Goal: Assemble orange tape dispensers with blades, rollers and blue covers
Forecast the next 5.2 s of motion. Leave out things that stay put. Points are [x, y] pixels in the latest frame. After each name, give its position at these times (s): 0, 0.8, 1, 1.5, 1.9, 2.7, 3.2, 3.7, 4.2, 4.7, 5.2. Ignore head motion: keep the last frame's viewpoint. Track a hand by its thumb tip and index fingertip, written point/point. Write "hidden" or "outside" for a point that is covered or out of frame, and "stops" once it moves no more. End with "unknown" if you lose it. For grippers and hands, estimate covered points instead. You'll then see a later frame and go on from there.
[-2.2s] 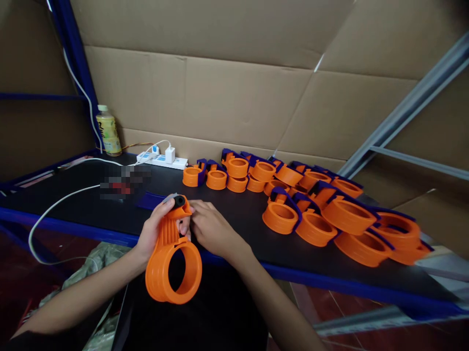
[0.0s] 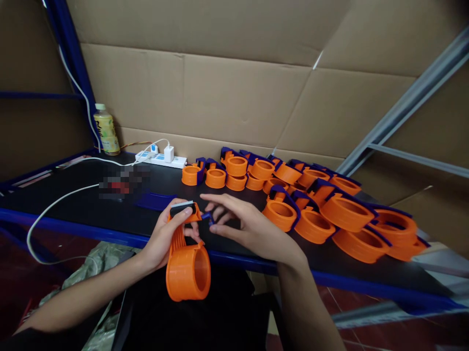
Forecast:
orange tape dispenser body: [187, 255] [180, 256] [181, 257] [188, 258] [187, 274] [172, 284] [176, 281] [174, 260] [192, 223] [209, 224] [210, 226]
small blue end cap: [207, 216] [198, 209] [199, 210] [198, 215] [200, 216] [192, 225] [181, 214] [172, 204] [164, 196] [177, 202] [178, 204]
flat blue cover plate: [155, 201] [155, 201] [155, 201] [155, 201] [155, 201] [164, 202] [194, 198] [201, 201] [219, 190] [208, 204] [205, 204]
left hand: [193, 209]/[192, 207] [188, 205]/[196, 212] [190, 210]/[194, 211] [194, 216]/[193, 207] [169, 216]/[193, 203] [168, 217]/[198, 213] [166, 210]/[200, 213] [184, 204]/[199, 209] [165, 191]/[181, 185] [182, 203]/[185, 194] [184, 207]/[186, 197]
right hand: [214, 226]/[199, 200] [201, 217]/[195, 202] [201, 218]/[198, 205] [202, 222]/[195, 209] [215, 208]/[205, 202] [183, 232]/[180, 216] [209, 197]/[202, 194] [204, 206]/[203, 195] [226, 201]/[219, 185] [215, 217]/[203, 195] [216, 218]/[204, 197]

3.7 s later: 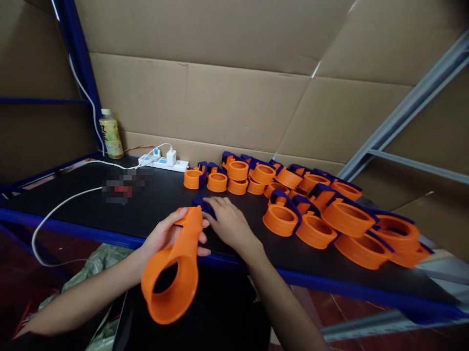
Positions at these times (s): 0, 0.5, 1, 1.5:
orange tape dispenser body: [177, 263] [194, 226] [211, 227] [213, 229]
small blue end cap: [175, 207] [167, 199] [180, 205] [181, 207]
flat blue cover plate: [203, 205] [221, 194] [211, 207] [209, 208]
left hand: [187, 208]/[201, 212] [169, 194]/[184, 189] [185, 206]/[188, 198] [187, 210]/[189, 200]
right hand: [206, 210]/[205, 198] [228, 205]/[221, 189] [217, 221]/[206, 199] [218, 221]/[207, 201]

